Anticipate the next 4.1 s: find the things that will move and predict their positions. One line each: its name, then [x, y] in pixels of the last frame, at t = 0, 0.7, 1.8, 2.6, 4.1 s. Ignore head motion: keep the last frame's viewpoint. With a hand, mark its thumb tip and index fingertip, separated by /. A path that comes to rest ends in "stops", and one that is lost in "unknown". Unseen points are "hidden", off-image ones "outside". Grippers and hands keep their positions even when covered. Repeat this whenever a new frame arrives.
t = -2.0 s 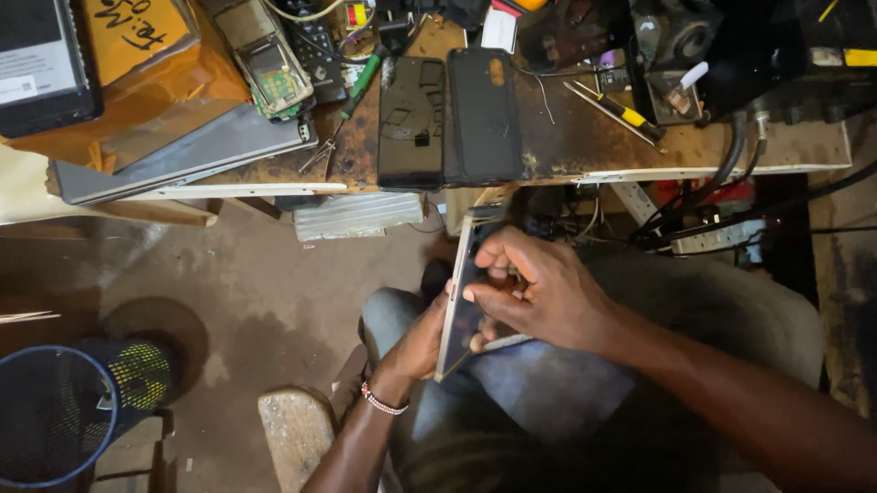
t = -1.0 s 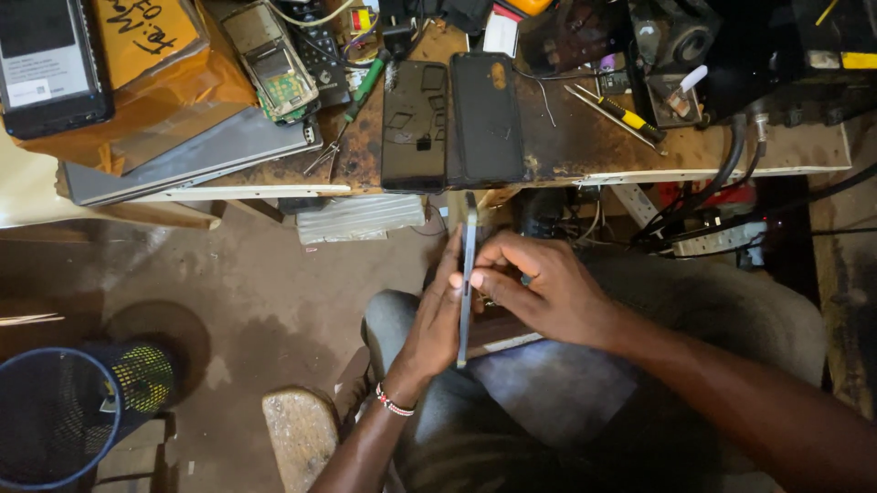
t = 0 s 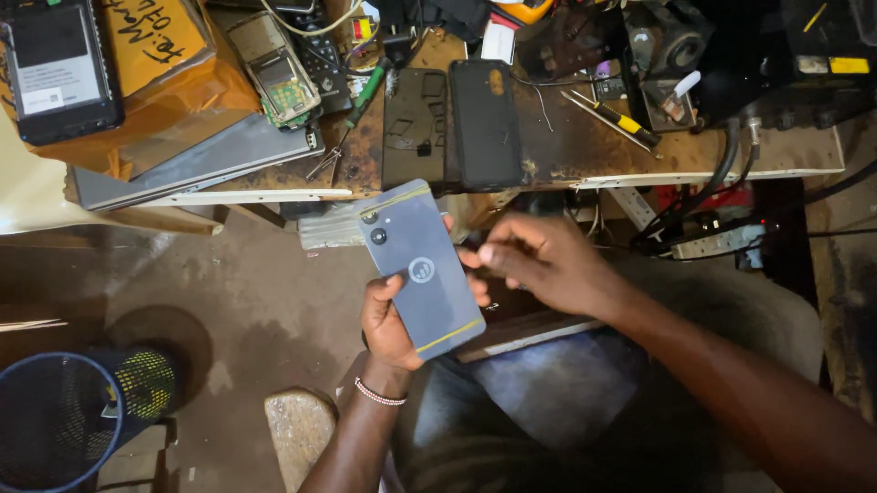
blue-grey smartphone with yellow rubber bands: [419, 270] [424, 277] [446, 267] [445, 265] [471, 255]
left hand: [394, 284]/[453, 226] [437, 295]/[435, 262] [442, 268]/[439, 249] [442, 262]/[435, 253] [431, 276]/[444, 261]
right hand: [485, 256]/[486, 262] [469, 308]/[477, 306] [470, 286]/[478, 305] [475, 284]/[473, 294] [493, 228]/[500, 254]

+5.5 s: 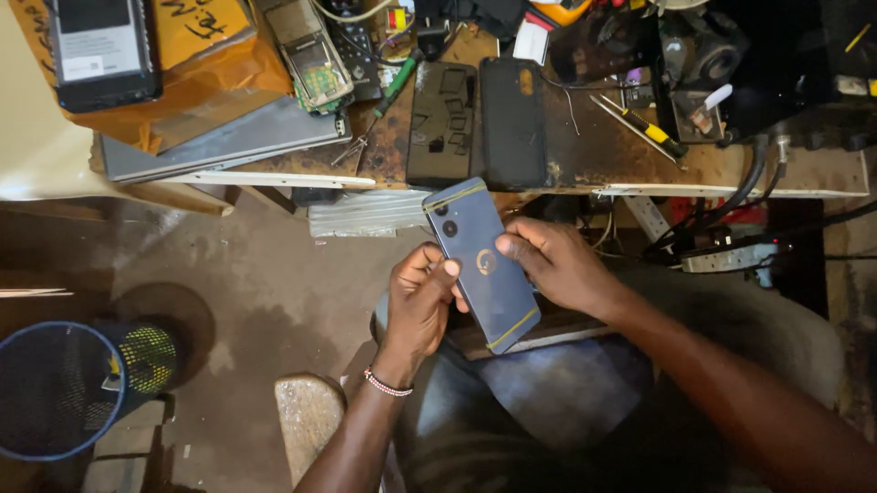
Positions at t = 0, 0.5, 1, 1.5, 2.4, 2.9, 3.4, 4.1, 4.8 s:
blue-grey smartphone with yellow rubber bands: [481, 266] [480, 274] [443, 253] [464, 257] [465, 270] [466, 271] [469, 268] [473, 243] [447, 290]
left hand: [455, 267]/[453, 272] [475, 268]/[470, 272] [441, 257]/[448, 272] [430, 258]/[443, 257] [470, 277]/[468, 253] [466, 268]/[465, 249] [466, 265]/[466, 248] [443, 257]/[445, 230] [365, 257]/[478, 224]
right hand: [500, 240]/[505, 253] [493, 251]/[487, 258] [484, 277]/[480, 256] [507, 257]/[494, 243] [503, 245]/[494, 249] [502, 241]/[494, 244] [499, 250]/[496, 255] [512, 240]/[503, 239] [536, 237]/[508, 221]

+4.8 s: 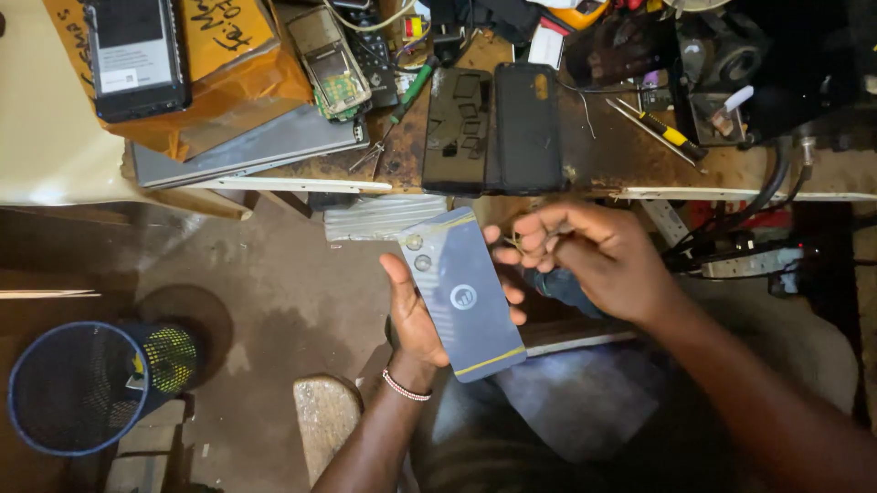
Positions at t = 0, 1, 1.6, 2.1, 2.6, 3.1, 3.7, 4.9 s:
blue-grey smartphone with yellow rubber bands: [463, 294] [447, 304] [456, 318] [477, 309] [464, 302] [467, 300] [457, 258] [467, 261]
left hand: [382, 261]/[494, 228] [415, 275]/[479, 256] [443, 289]/[456, 272] [469, 282]/[476, 261] [457, 277]/[466, 265] [452, 273]/[454, 255] [442, 253]/[457, 235] [458, 266]/[445, 233]
right hand: [553, 242]/[524, 226] [503, 289]/[500, 290] [471, 317]/[473, 314] [482, 287]/[496, 291] [484, 269]/[486, 294] [475, 286]/[489, 284] [475, 286]/[504, 301] [481, 286]/[493, 284]

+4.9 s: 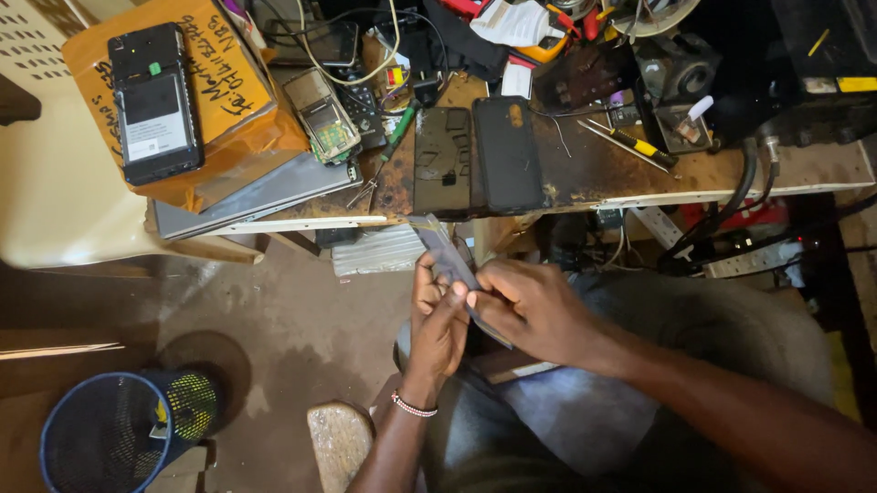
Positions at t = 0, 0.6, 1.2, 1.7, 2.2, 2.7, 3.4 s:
blue-grey smartphone with yellow rubber bands: [460, 279] [466, 265] [459, 264] [465, 241] [432, 269] [419, 273] [354, 282]
left hand: [455, 286]/[441, 256] [435, 283]/[450, 297] [428, 279]/[445, 293] [433, 269]/[443, 244] [424, 267]/[439, 266] [385, 266]/[425, 249] [318, 295]/[381, 268]
right hand: [472, 299]/[484, 297] [502, 251]/[502, 256] [490, 265]/[497, 272] [481, 281]/[509, 284] [468, 319]/[477, 304] [451, 317]/[453, 290] [401, 318]/[401, 294]

